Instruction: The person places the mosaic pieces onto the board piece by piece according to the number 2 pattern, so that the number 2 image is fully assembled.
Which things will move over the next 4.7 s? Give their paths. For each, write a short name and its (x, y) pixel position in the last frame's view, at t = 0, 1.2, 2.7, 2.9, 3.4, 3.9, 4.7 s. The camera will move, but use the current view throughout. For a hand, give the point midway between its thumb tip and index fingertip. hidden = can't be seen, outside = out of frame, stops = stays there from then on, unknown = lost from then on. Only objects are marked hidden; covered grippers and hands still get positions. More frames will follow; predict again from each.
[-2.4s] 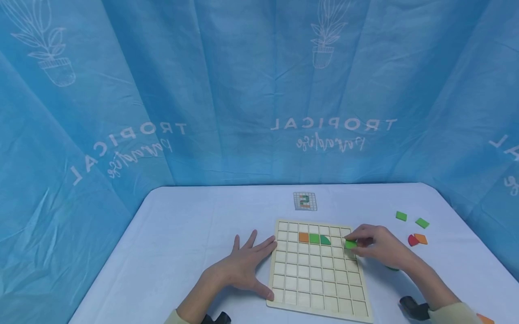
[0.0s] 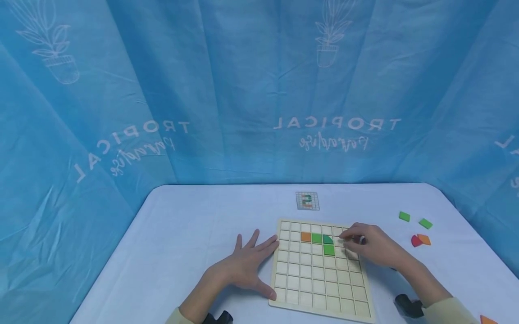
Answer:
dark green quarter-circle tile: (395, 268) (395, 268) (392, 266) (392, 266) (390, 268) (380, 266) (358, 258)
right hand: (335, 241) (374, 253) (385, 266) (385, 267) (378, 268) (368, 267) (349, 258)

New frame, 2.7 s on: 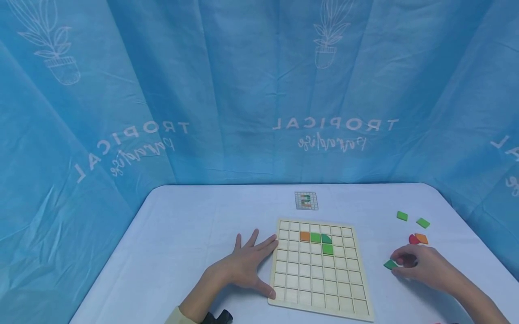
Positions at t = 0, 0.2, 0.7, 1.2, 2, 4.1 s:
dark green quarter-circle tile: (390, 265) (390, 265) (388, 266) (378, 264) (356, 257) (328, 260)
right hand: (383, 265) (383, 266) (376, 267) (366, 266) (347, 257) (319, 261)

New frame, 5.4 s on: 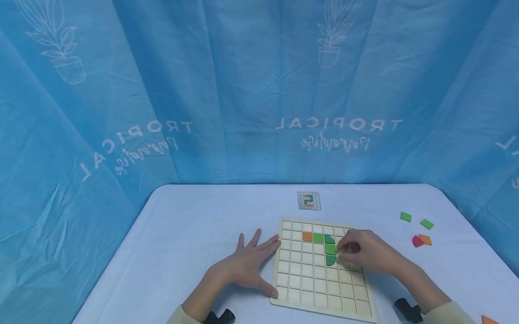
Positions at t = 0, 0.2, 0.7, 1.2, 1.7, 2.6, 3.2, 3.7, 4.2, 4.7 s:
right hand: (330, 253) (338, 248) (369, 234) (386, 227) (400, 225) (416, 221) (423, 223) (423, 225) (420, 224) (414, 223)

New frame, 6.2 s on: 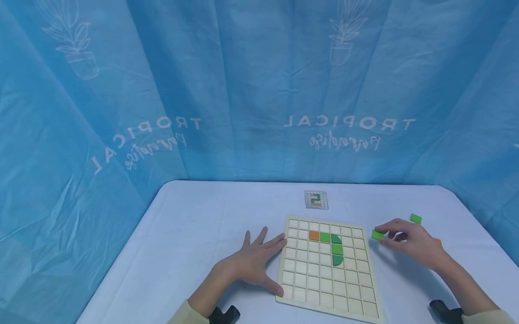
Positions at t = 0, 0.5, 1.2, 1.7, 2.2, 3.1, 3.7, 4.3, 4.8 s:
light green square tile: (378, 235) (360, 240) (342, 246) (330, 253) (327, 258) stops
right hand: (369, 233) (352, 240) (334, 246) (323, 253) (318, 258) (319, 257) (334, 249) (356, 233) (374, 224)

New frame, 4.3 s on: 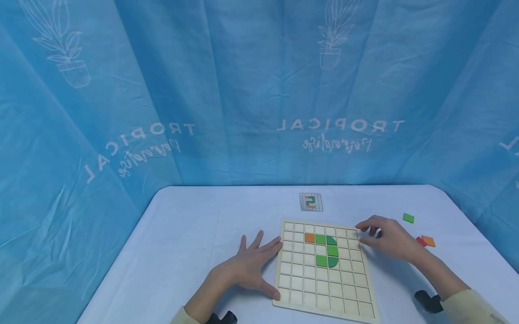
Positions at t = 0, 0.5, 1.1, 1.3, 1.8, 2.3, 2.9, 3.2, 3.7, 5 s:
light green square tile: (409, 218) (409, 218) (409, 218) (409, 218) (409, 219) (409, 220) (410, 219) (408, 220) (406, 220) (382, 218)
right hand: (351, 233) (368, 224) (389, 215) (394, 215) (397, 218) (401, 219) (404, 220) (402, 221) (399, 222) (374, 218)

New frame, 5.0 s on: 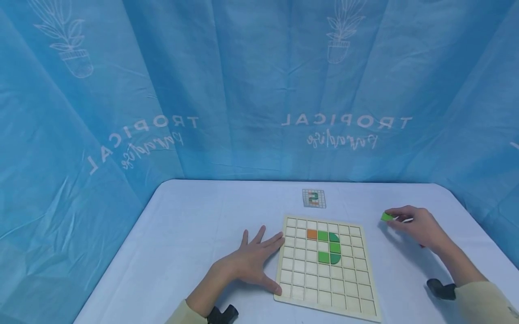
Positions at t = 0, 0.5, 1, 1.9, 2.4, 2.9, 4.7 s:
light green square tile: (387, 217) (384, 220) (382, 223) (366, 230) (355, 234) (342, 239) (313, 267)
right hand: (378, 217) (375, 219) (374, 223) (357, 230) (345, 234) (333, 240) (304, 268)

